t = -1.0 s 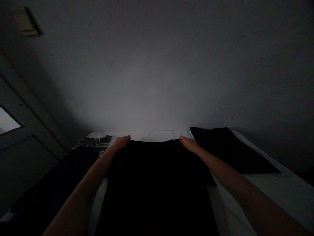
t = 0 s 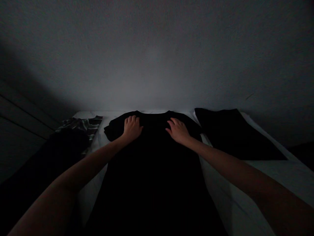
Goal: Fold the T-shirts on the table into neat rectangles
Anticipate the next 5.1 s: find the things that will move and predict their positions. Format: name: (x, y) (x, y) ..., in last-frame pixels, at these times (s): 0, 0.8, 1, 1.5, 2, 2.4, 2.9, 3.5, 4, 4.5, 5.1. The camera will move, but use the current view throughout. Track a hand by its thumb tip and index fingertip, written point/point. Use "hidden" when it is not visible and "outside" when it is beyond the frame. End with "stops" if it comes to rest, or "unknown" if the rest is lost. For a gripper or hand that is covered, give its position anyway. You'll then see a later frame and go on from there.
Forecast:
black T-shirt: (154, 161) (155, 172) (155, 174) (155, 177) (152, 171) (153, 162) (151, 159) (147, 160) (148, 159) (153, 160) (151, 166)
left hand: (142, 126)/(139, 120) (106, 205)/(115, 186) (88, 217)/(89, 203) outside/(89, 228) (115, 124)/(112, 121) (111, 120)/(112, 118) (112, 117)/(115, 117) (187, 136)/(183, 127) (196, 144)/(195, 133) (200, 144)/(191, 131) (119, 155)/(115, 145)
right hand: (166, 128)/(166, 122) (191, 217)/(183, 192) (219, 220)/(213, 196) (233, 233)/(222, 213) (142, 142)/(138, 137) (129, 142)/(132, 129) (128, 140)/(131, 129) (194, 127)/(195, 127) (201, 119)/(200, 117) (171, 121)/(170, 114) (115, 125)/(111, 120)

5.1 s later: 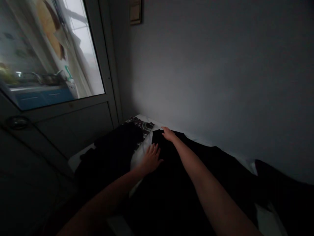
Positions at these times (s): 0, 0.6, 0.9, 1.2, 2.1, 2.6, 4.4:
black T-shirt: (184, 187) (195, 202) (204, 214) (205, 212) (194, 188) (194, 188) (189, 200)
left hand: (162, 160)/(160, 149) (148, 198)/(154, 192) (159, 219)/(167, 214) (161, 231)/(172, 226) (188, 142)/(185, 136) (186, 143)/(186, 136) (207, 147)/(204, 147)
right hand: (163, 134)/(161, 128) (183, 133)/(177, 130) (197, 145)/(190, 141) (199, 151)/(192, 147) (186, 151)/(190, 146) (202, 168)/(202, 159) outside

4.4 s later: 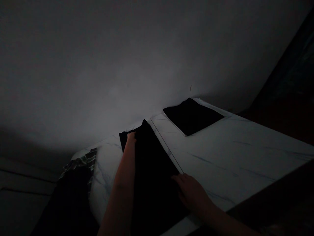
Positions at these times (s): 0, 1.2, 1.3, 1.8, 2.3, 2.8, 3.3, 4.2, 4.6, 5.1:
black T-shirt: (150, 174) (153, 170) (151, 171) (153, 161) (153, 162) (152, 162) (154, 161) (152, 165) (153, 165) (151, 170)
left hand: (139, 130)/(138, 131) (137, 150)/(136, 146) (135, 140)/(134, 138) (137, 137)/(135, 137) (135, 135)/(135, 135) (131, 139)/(130, 138) (149, 141)/(143, 132) (136, 136)/(133, 132) (133, 136)/(132, 137) (141, 140)/(141, 134)
right hand: (184, 191)/(170, 179) (144, 134)/(142, 130) unknown

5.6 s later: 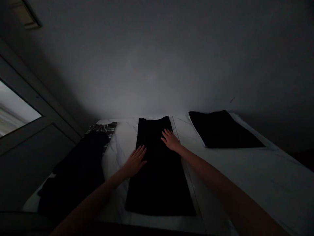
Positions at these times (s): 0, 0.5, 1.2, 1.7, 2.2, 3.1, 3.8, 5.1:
black T-shirt: (157, 161) (157, 159) (155, 136) (157, 134) (157, 134) (161, 155) (159, 159) (222, 129)
left hand: (146, 161)/(147, 149) (126, 203)/(140, 195) (135, 131)/(135, 129) (141, 120)/(140, 118) (148, 123)/(145, 119) (138, 170)/(139, 160) (148, 150)/(148, 140) (206, 132)/(204, 123)
right hand: (161, 138)/(162, 132) (189, 224)/(175, 198) (175, 127)/(174, 124) (167, 116)/(169, 115) (159, 122)/(162, 118) (184, 169)/(183, 159) (172, 144)/(173, 140) (235, 123)/(235, 118)

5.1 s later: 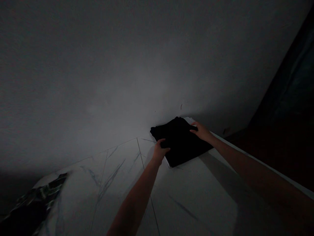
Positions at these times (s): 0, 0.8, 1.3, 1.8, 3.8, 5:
black T-shirt: (182, 141) (168, 148) (160, 160) stops
dark navy T-shirt: (22, 223) (22, 223) (22, 223) outside outside outside
left hand: (170, 150)/(165, 140) (173, 137)/(163, 133) (165, 154)/(159, 146) outside (107, 196)/(112, 200) outside/(49, 228)

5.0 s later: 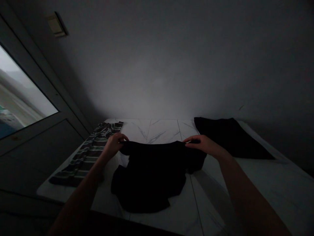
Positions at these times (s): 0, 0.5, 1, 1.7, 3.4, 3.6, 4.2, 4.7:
dark navy T-shirt: (152, 174) (152, 174) (151, 174) (150, 171) (162, 161) (165, 161) (162, 158) (163, 156)
left hand: (121, 145)/(128, 141) (126, 148)/(126, 147) (124, 143)/(126, 142) (120, 123)/(118, 123) (98, 91)/(99, 98) (133, 105)/(131, 108) (145, 122)/(145, 122) (145, 120)/(146, 120)
right hand: (185, 144)/(184, 144) (189, 135)/(190, 137) (188, 145)/(185, 143) (190, 148)/(188, 147) (263, 83)/(263, 93) (194, 107)/(196, 111) (179, 123)/(180, 124) (177, 122)/(179, 123)

